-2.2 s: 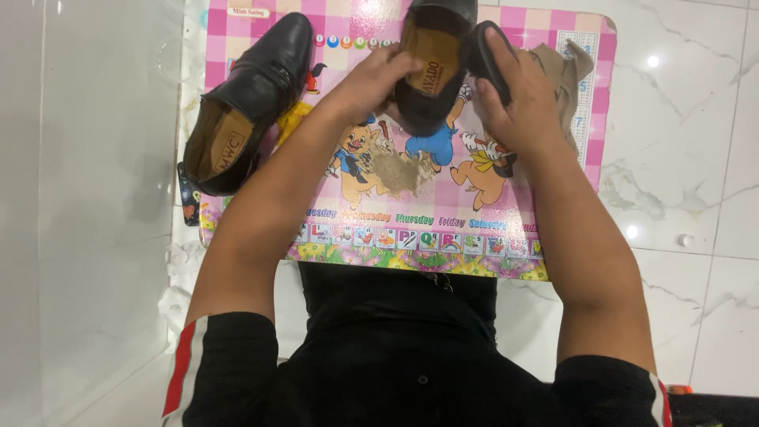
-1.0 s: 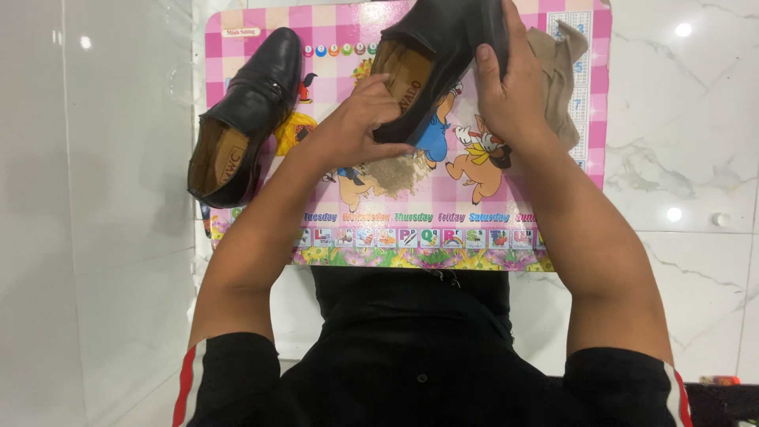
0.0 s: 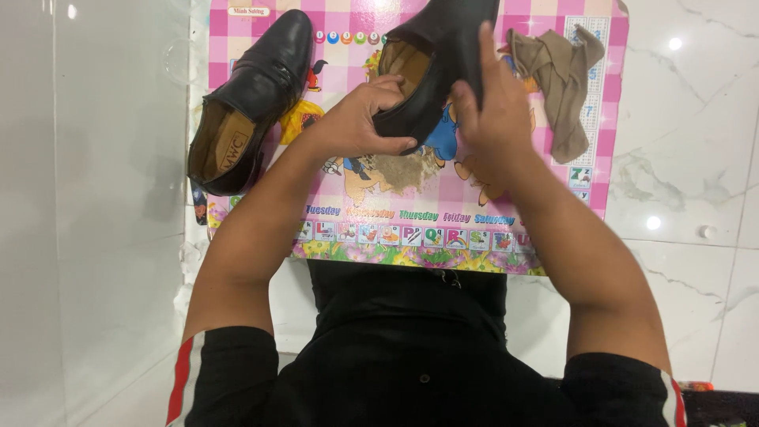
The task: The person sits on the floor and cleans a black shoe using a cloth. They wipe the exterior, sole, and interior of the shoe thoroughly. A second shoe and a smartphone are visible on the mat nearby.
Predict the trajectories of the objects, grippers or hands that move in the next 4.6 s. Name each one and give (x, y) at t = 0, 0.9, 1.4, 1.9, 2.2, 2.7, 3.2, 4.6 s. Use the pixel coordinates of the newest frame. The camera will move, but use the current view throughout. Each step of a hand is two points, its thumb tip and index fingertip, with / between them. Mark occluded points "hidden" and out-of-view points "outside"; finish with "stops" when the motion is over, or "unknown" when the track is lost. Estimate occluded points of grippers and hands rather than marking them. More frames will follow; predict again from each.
black leather loafer (Lavado insole): (435, 50) (440, 49) (447, 58) (439, 42) (443, 36) (443, 36) (453, 19) (446, 16)
black shoe brush: (470, 69) (488, 42) (498, 46) (460, 80) (484, 61) (474, 79) (462, 87) (458, 84)
left hand: (410, 146)/(389, 133) (402, 137)/(419, 112) (391, 149)/(391, 135) (413, 118)/(405, 114) (433, 130)/(419, 107) (425, 138)/(413, 108) (430, 132)/(425, 90) (425, 143)/(416, 78)
right hand: (458, 87)/(487, 32) (479, 61)/(502, 8) (487, 66)/(509, 11) (453, 107)/(469, 46) (480, 83)/(507, 13) (470, 87)/(488, 33) (482, 87)/(472, 34) (473, 98)/(477, 26)

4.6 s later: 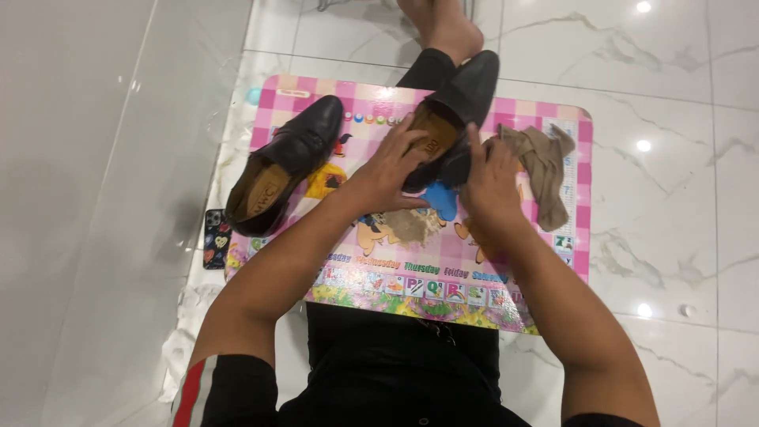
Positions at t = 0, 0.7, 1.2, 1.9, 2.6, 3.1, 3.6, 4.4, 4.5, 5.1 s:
black leather loafer (Lavado insole): (451, 116) (457, 119) (423, 108) (418, 186) (421, 168) (414, 168) stops
black shoe brush: (458, 164) (428, 198) (432, 194) (482, 164) (529, 124) (495, 136) (489, 133) (487, 130) (460, 148) (476, 136)
left hand: (431, 206)/(427, 155) (399, 184)/(420, 155) (412, 187)/(423, 168) (415, 223)/(435, 163) (432, 193)/(398, 149) (420, 196)/(399, 150) (421, 195)/(400, 138) (409, 180)/(398, 154) (409, 181)/(401, 154) (413, 157)/(405, 149)
right hand: (469, 176)/(473, 125) (447, 199)/(425, 160) (451, 204)/(433, 156) (489, 173)/(491, 118) (527, 151)/(548, 107) (500, 155)/(508, 116) (484, 148)/(497, 113) (484, 162)/(503, 119) (464, 180)/(472, 134) (471, 171)/(486, 122)

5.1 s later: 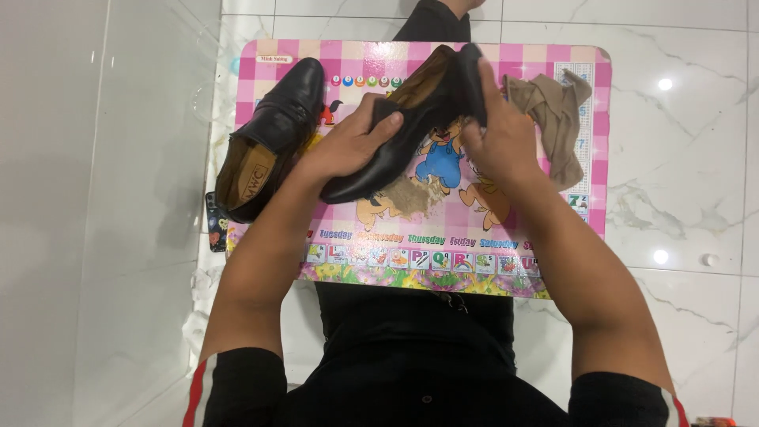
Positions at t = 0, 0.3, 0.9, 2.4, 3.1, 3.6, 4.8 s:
black shoe brush: (471, 84) (415, 134) (455, 89) (431, 156) (424, 159) (438, 144) (391, 216)
left hand: (396, 118)/(390, 108) (394, 112)/(392, 111) (389, 107)/(388, 119) (419, 127)/(417, 102) (410, 116)/(403, 110) stops
right hand: (468, 126)/(481, 67) (424, 165)/(415, 115) (467, 128)/(470, 69) (447, 166)/(434, 113) (443, 146)/(431, 111) (460, 147)/(450, 100) (405, 201)/(378, 177)

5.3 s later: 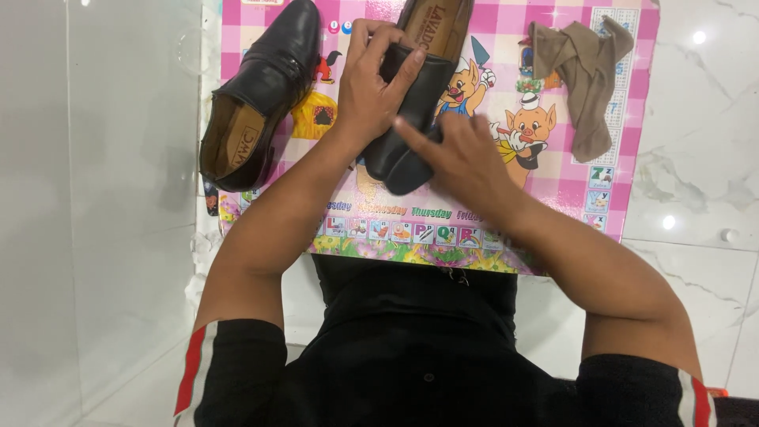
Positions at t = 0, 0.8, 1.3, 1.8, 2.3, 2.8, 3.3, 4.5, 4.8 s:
black leather loafer (Lavado insole): (417, 81) (426, 86) (418, 97) (429, 96) (421, 88) (414, 73) (430, 84) stops
black shoe brush: (414, 166) (482, 80) (474, 92) (486, 88) (455, 104) (451, 96) (462, 67) (521, 30) (450, 79)
left hand: (421, 56)/(407, 50) (401, 45)/(405, 62) (404, 51)/(405, 82) (424, 89)/(410, 76) (397, 75)/(405, 56) (399, 49)/(401, 45) (392, 59)/(421, 49) (411, 106)/(425, 39) (405, 108)/(422, 32)
right hand: (430, 154)/(405, 113) (502, 91)/(519, 13) (495, 98)/(505, 28) (516, 89)/(519, 25) (483, 107)/(499, 42) (441, 124)/(483, 60) (464, 108)/(471, 38) (516, 56)/outside (461, 112)/(446, 57)

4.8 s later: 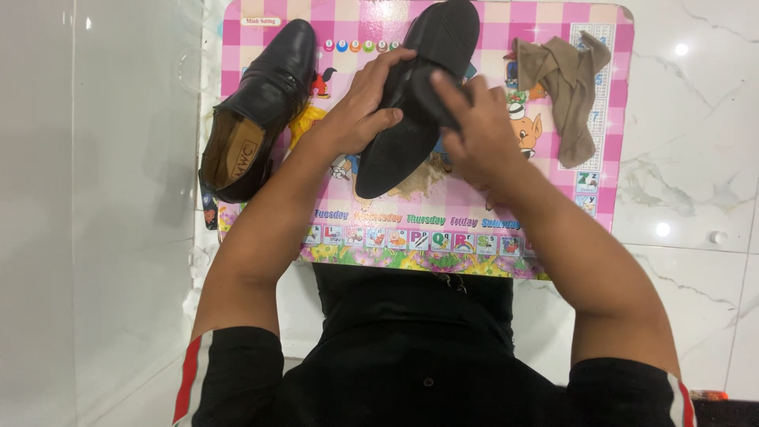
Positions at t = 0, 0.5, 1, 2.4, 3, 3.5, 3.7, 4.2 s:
black shoe brush: (438, 97) (437, 86) (430, 87) (446, 80) (418, 103) (392, 142) (373, 176) (373, 176)
left hand: (397, 123)/(410, 56) (396, 124)/(409, 55) (409, 105)/(415, 50) (378, 76)/(411, 45) (392, 79)/(410, 44) stops
right hand: (449, 127)/(433, 77) (443, 119)/(439, 63) (445, 128)/(431, 61) (456, 119)/(444, 53) (432, 140)/(414, 76) (410, 165)/(377, 119) (389, 187)/(354, 163) (386, 188)/(356, 173)

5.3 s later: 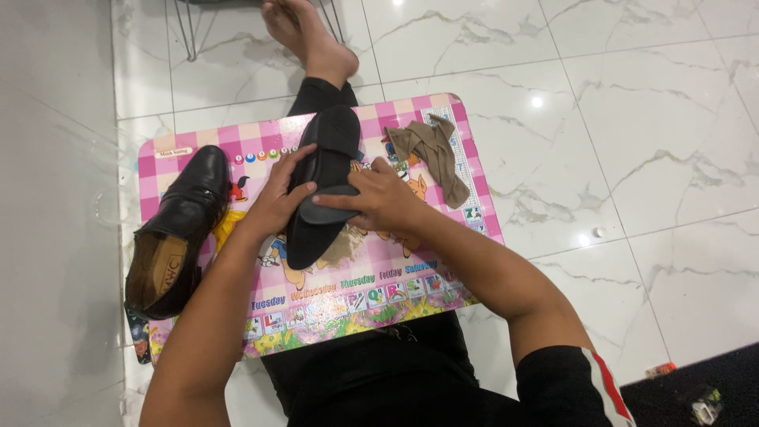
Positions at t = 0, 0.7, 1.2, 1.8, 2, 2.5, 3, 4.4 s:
black leather loafer (Lavado insole): (323, 184) (321, 183) (316, 188) (323, 201) (319, 194) (309, 178) (322, 194) (308, 175)
black shoe brush: (328, 206) (322, 223) (344, 187) (329, 166) (343, 156) (346, 163) (347, 167) (329, 240)
left hand: (316, 186)/(315, 147) (314, 182)/(313, 146) (321, 202)/(310, 148) (332, 205)/(312, 146) (313, 192)/(287, 142) (292, 173)/(292, 150) (306, 172)/(307, 155) (285, 160)/(289, 142)
right hand: (334, 215)/(313, 198) (334, 222)/(306, 218) (361, 194)/(332, 179) (345, 183)/(317, 149) (358, 179)/(333, 138) (353, 184)/(340, 135) (354, 188)/(342, 144) (335, 228)/(314, 234)

